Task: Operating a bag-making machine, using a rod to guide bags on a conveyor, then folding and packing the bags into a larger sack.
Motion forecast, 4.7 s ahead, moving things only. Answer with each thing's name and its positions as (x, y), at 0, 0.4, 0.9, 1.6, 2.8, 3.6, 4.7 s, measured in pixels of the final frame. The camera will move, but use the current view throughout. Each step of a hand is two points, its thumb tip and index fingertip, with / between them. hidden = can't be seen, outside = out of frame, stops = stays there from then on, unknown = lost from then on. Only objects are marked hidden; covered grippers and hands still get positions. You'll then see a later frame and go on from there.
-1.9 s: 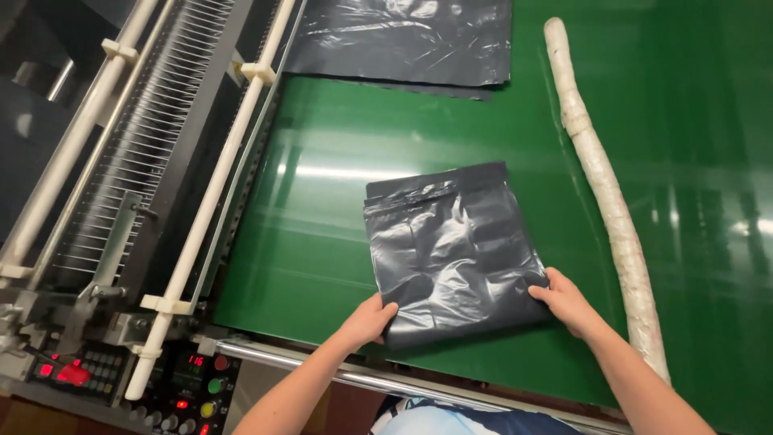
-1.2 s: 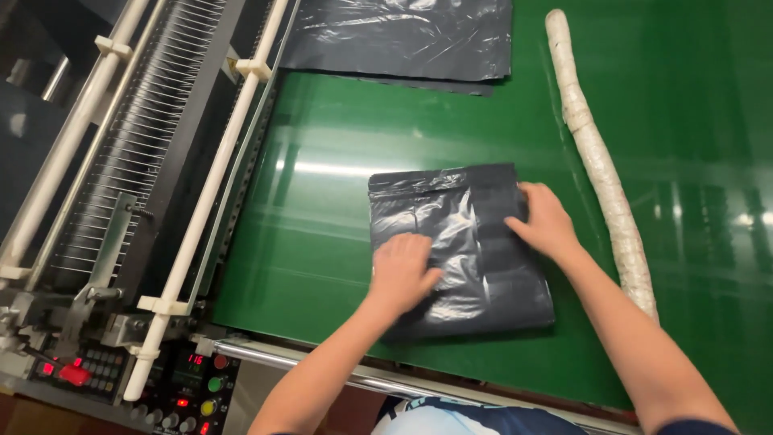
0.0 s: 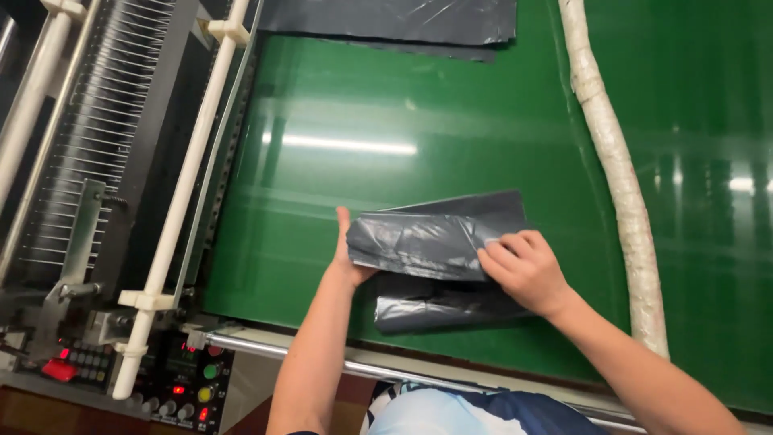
stack of dark gray plastic bags: (442, 260) (458, 268) (466, 268) (466, 266) (471, 269) (467, 239) (469, 241)
left hand: (338, 209)/(393, 217) (403, 248)/(394, 250) (392, 242)/(372, 227) (437, 210)/(431, 208) (462, 207)/(468, 201) (446, 322)/(466, 301) (466, 264)/(461, 268)
right hand: (491, 256)/(481, 256) (507, 294)/(502, 295) (498, 227)/(495, 217) (463, 241)/(480, 219) (472, 268)/(471, 258) (493, 177)/(501, 134) (491, 237)/(497, 220)

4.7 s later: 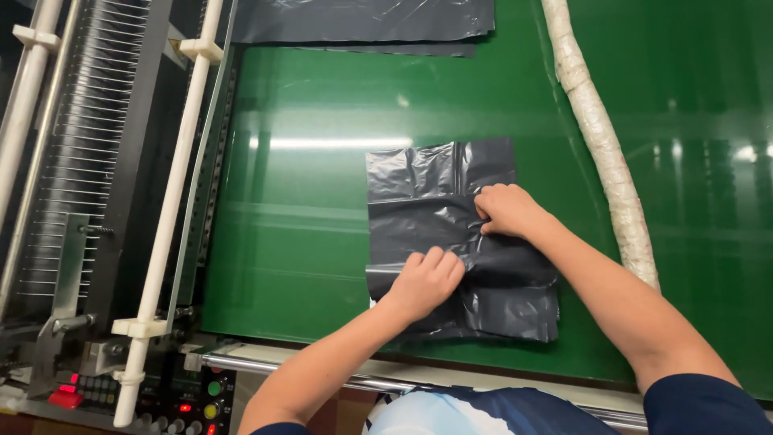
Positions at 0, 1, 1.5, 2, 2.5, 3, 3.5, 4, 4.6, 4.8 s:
left hand: (455, 267)/(450, 271) (442, 260)/(429, 216) (422, 345)/(436, 290) (430, 336)/(430, 286) (425, 299)/(425, 283) (421, 268)/(416, 248) (424, 202)/(419, 162) (446, 303)/(450, 255) (431, 199)/(430, 184) (479, 298)/(481, 256)
right hand: (483, 234)/(488, 216) (495, 241)/(494, 210) (529, 325)/(517, 295) (520, 252)/(518, 242) (535, 315)/(513, 272) (518, 229)/(511, 205) (510, 201)/(521, 176) (520, 293)/(507, 242) (503, 188)/(513, 182) (501, 172)/(507, 152)

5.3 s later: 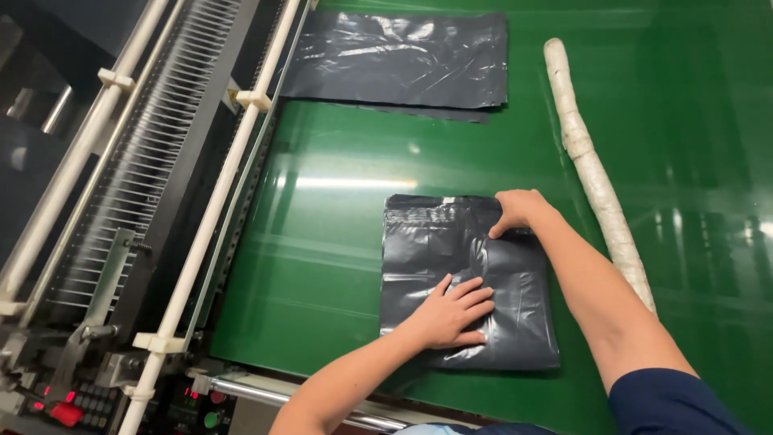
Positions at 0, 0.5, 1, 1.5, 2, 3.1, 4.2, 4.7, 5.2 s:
stack of dark gray plastic bags: (466, 283) (468, 308) (464, 318) (466, 319) (467, 323) stops
stack of dark gray plastic bags: (396, 60) (396, 60) (396, 60) (396, 60) (396, 60) (411, 31) (439, 75) (424, 133) (397, 141)
left hand: (486, 340)/(491, 304) (459, 329)/(473, 297) (382, 323)/(390, 307) (403, 269)/(399, 274) (434, 331)/(432, 286) (470, 128)/(459, 95) (454, 181)/(471, 171) (368, 198)/(371, 198) (358, 162)/(343, 156)
right hand: (489, 239)/(500, 207) (516, 292)/(503, 270) (536, 350)/(519, 333) (460, 324)/(461, 316) (492, 311)/(492, 272) (526, 80)/(507, 105) (529, 145)/(524, 128) (512, 184)/(511, 168) (468, 159)/(465, 148)

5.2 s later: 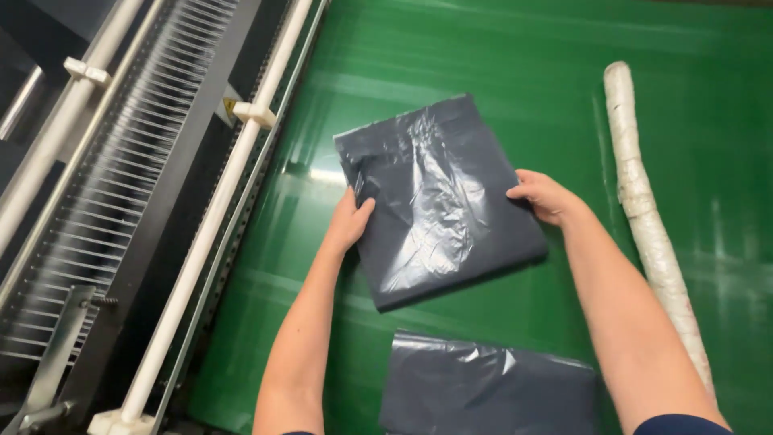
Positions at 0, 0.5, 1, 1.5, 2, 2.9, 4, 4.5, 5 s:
stack of dark gray plastic bags: (437, 203) (439, 198) (436, 198) (434, 188) (442, 203) (481, 271) (493, 297) (520, 353) hidden
left hand: (376, 195)/(357, 182) (370, 177)/(346, 176) (469, 241)/(460, 204) (476, 259)/(474, 220) (407, 192)/(437, 196) (407, 256)/(387, 231) (437, 301)/(427, 234) (434, 312)/(423, 269) outside
right hand: (504, 197)/(500, 183) (502, 218)/(520, 221) (477, 168)/(516, 150) (472, 159)/(491, 145) (478, 145)/(480, 130) (527, 288)/(503, 259) (486, 251)/(493, 246) (506, 323)/(523, 277) outside

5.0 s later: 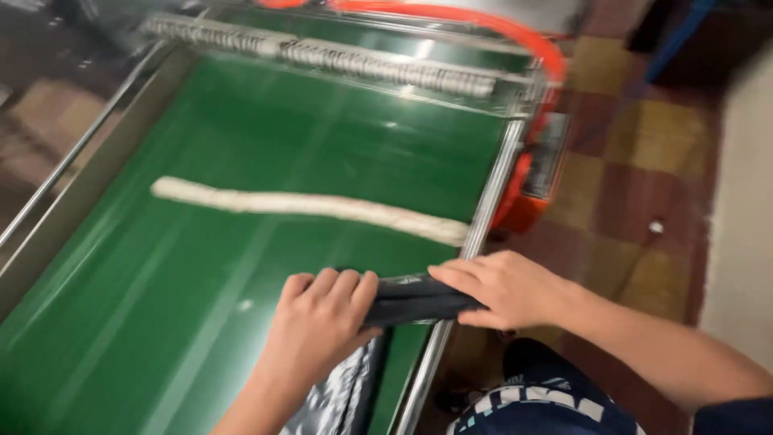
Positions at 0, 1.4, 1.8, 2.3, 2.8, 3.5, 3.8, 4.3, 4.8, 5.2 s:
stack of dark gray plastic bags: (408, 300) outside outside outside outside outside outside outside outside hidden
left hand: (376, 333)/(364, 291) outside outside outside outside outside outside outside outside outside
right hand: (459, 319)/(434, 271) outside outside outside outside outside outside outside outside outside

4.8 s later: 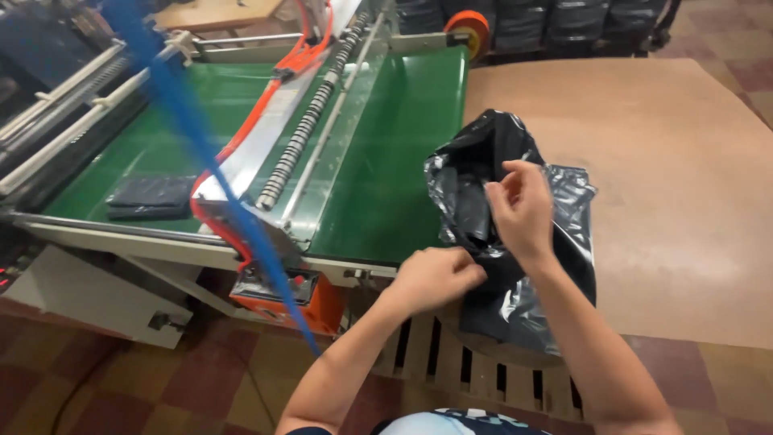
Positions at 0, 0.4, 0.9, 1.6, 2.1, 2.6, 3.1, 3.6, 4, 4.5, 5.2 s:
stack of dark gray plastic bags: (150, 197) (150, 197) (150, 197) (150, 197) (150, 192) (162, 183) (163, 181) (144, 173) (88, 184) outside (441, 400)
left hand: (483, 268)/(474, 273) outside outside (41, 234)/(48, 233) (116, 212)/(124, 185) (125, 197)/(129, 187) (136, 165)/(142, 166) (129, 179)/(140, 160) (38, 156)/(50, 158) (45, 418)/(50, 429) (458, 387)/(481, 327)
right hand: (492, 185)/(507, 167) outside (91, 300)/(89, 299) (139, 216)/(132, 204) (151, 218)/(139, 196) (163, 186)/(166, 183) (162, 177)/(182, 164) (136, 177)/(145, 163) (71, 194)/(117, 186) outside (465, 386)/(517, 393)

